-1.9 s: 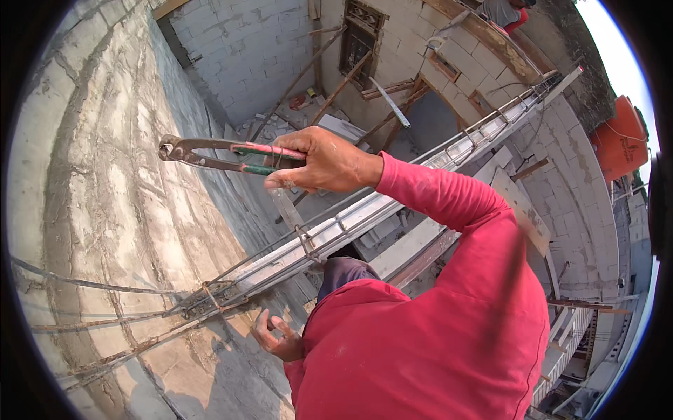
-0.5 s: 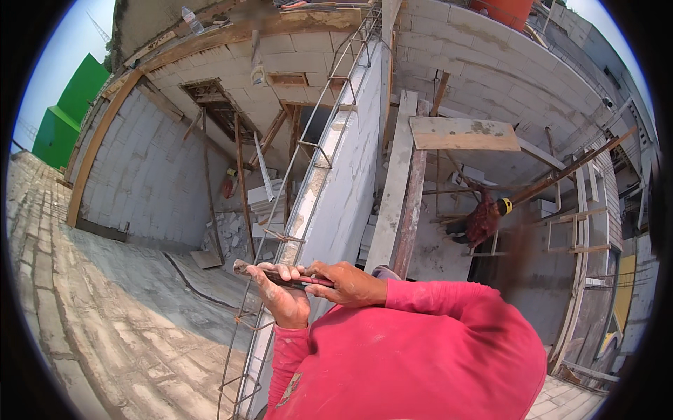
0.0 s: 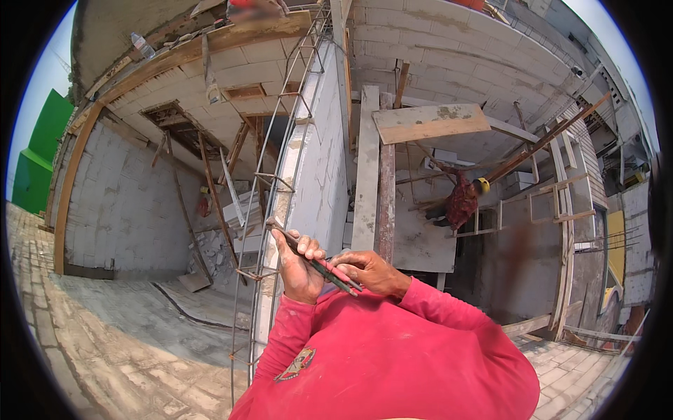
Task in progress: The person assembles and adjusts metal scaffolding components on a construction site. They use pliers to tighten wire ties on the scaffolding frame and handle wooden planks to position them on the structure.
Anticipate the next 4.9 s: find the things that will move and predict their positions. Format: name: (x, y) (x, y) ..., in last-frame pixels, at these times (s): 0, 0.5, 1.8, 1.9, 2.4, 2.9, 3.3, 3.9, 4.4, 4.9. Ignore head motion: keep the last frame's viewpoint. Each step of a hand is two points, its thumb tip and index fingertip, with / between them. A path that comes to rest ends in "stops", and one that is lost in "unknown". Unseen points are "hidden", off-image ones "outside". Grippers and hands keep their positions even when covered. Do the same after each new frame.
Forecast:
pliers with green and red handles: (311, 258) (340, 166) (304, 86) (304, 79) (311, 55) (313, 40) (313, 34) (318, 43) (318, 52) (309, 44)
left hand: (270, 233)/(293, 235) (325, 146)/(337, 143) (285, 75)/(292, 75) (286, 68)/(291, 69) (294, 50)/(294, 52) (306, 32)/(301, 35) (305, 28)/(300, 33) (307, 40)/(306, 43) (309, 40)/(301, 43) (303, 38)/(295, 37)
right hand: (338, 268)/(327, 272) (350, 184)/(357, 183) (332, 93)/(333, 94) (333, 83)/(333, 86) (332, 66)/(330, 61) (330, 58)/(331, 49) (333, 45)/(334, 37) (344, 43)/(344, 33) (351, 52)/(350, 48) (360, 44)/(353, 53)

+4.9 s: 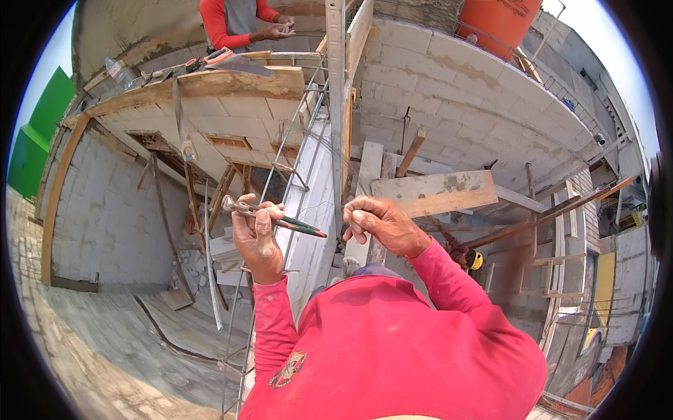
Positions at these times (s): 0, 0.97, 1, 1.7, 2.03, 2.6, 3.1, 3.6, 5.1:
pliers with green and red handles: (273, 217) (311, 216) (310, 215) (311, 210) (328, 219) (326, 213) (321, 213) (320, 202) (308, 204)
left hand: (262, 211)/(253, 194) (314, 211)/(298, 198) (320, 211)/(304, 197) (302, 197)/(301, 185) (318, 199)/(314, 184) (323, 197)/(308, 189) (301, 191)/(303, 184) (290, 168)/(310, 160) (281, 179)/(292, 163)
right hand: (359, 213)/(346, 223) (342, 242)/(338, 219) (331, 243)/(328, 223) (343, 246)/(344, 230) (343, 254)/(343, 235) (349, 245)/(346, 238) (349, 226)/(345, 221) (353, 226)/(347, 225) (368, 232)/(358, 242)

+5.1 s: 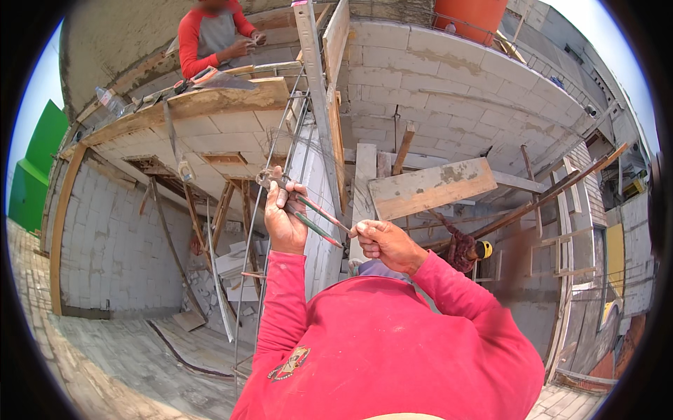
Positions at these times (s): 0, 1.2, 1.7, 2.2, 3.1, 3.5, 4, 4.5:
pliers with green and red handles: (300, 205) (364, 225) (372, 208) (386, 180) (292, 112) (264, 161) (268, 193) (236, 155)
left hand: (271, 182)/(281, 167) (358, 225)/(359, 209) (369, 199)/(369, 190) (385, 175)/(389, 163) (266, 97)/(274, 94) (247, 137)/(252, 135) (260, 167)/(263, 172) (235, 143)/(228, 140)
right hand: (361, 225)/(353, 236) (370, 218)/(367, 220) (376, 180)/(373, 187) (390, 145)/(390, 157) (450, 119)/(441, 120) (374, 79)/(368, 73) (290, 134)/(296, 133) (296, 133)/(293, 128)

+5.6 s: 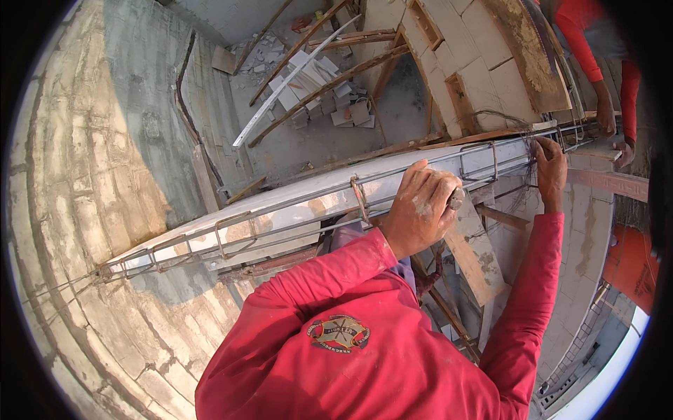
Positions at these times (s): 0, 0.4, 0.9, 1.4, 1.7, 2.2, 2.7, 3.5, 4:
pliers with green and red handles: (454, 199) (457, 207) (444, 213) (436, 182) (436, 182) (436, 182) (436, 182) (436, 182) (428, 207)
left hand: (454, 203)/(456, 187) (456, 207)/(459, 181) (451, 233)/(450, 178) (437, 199)/(434, 167) (422, 185)/(417, 163) (433, 180)/(414, 165) (432, 182)/(416, 168) (406, 156)/(406, 155) (413, 149)/(421, 146)
right hand: (538, 143)/(537, 137) (550, 135)/(548, 133) (576, 146)/(573, 138) (542, 107)/(539, 102) (532, 145)/(522, 131) (531, 143)/(521, 134) (534, 142)/(519, 131) (500, 146)/(499, 115) (424, 227)/(430, 195)

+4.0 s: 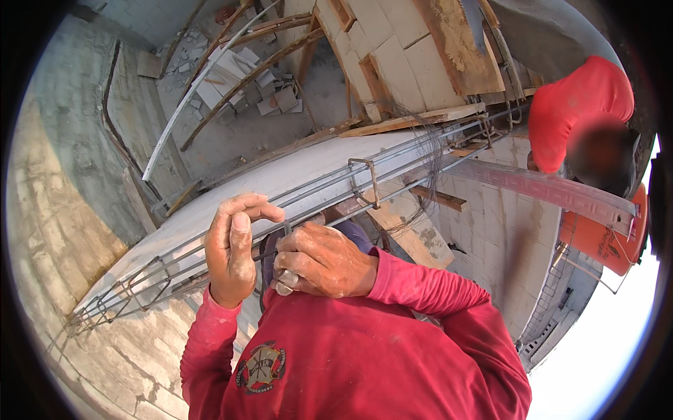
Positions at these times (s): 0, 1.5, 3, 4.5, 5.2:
pliers with green and red handles: (287, 257) (370, 140) (371, 146) (362, 135) (365, 117)
left hand: (239, 217)/(262, 197) (365, 142)/(362, 139) (372, 152)/(373, 144) (363, 133)/(357, 132) (371, 118)/(363, 113)
right hand: (284, 280)/(274, 257) (450, 146)/(441, 134) (459, 155)/(442, 140) (465, 165)/(442, 144) (449, 143)/(444, 134)

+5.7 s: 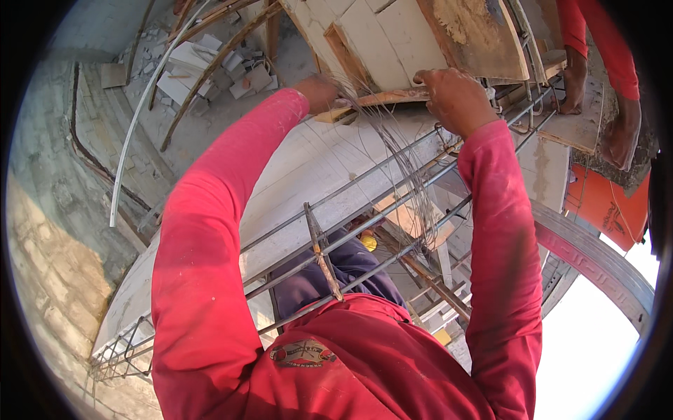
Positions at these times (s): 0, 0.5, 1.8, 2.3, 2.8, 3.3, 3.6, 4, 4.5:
pliers with green and red handles: (345, 103) (276, 141) (179, 288) (186, 275) (138, 248) (125, 254) (165, 247) (178, 161) (266, 45)
short cement-stained wooden board: (384, 99) (353, 100) (495, 310) (420, 307) (406, 227) (398, 199) stops
left hand: (346, 107)/(337, 101) (275, 142)/(263, 142) (179, 306)/(186, 290) (173, 287)/(182, 279) (134, 254)/(138, 239) (120, 259)/(123, 239) (157, 256)/(162, 251) (168, 177)/(167, 171) (257, 53)/(252, 52)
right hand: (427, 101)/(421, 75) (421, 76)/(418, 57) (549, 399)/(556, 386) (467, 345)/(461, 339) (381, 241)/(375, 236) (364, 203)/(361, 198) (422, 224)/(422, 214) (486, 219)/(486, 211) (537, 239)/(548, 196)

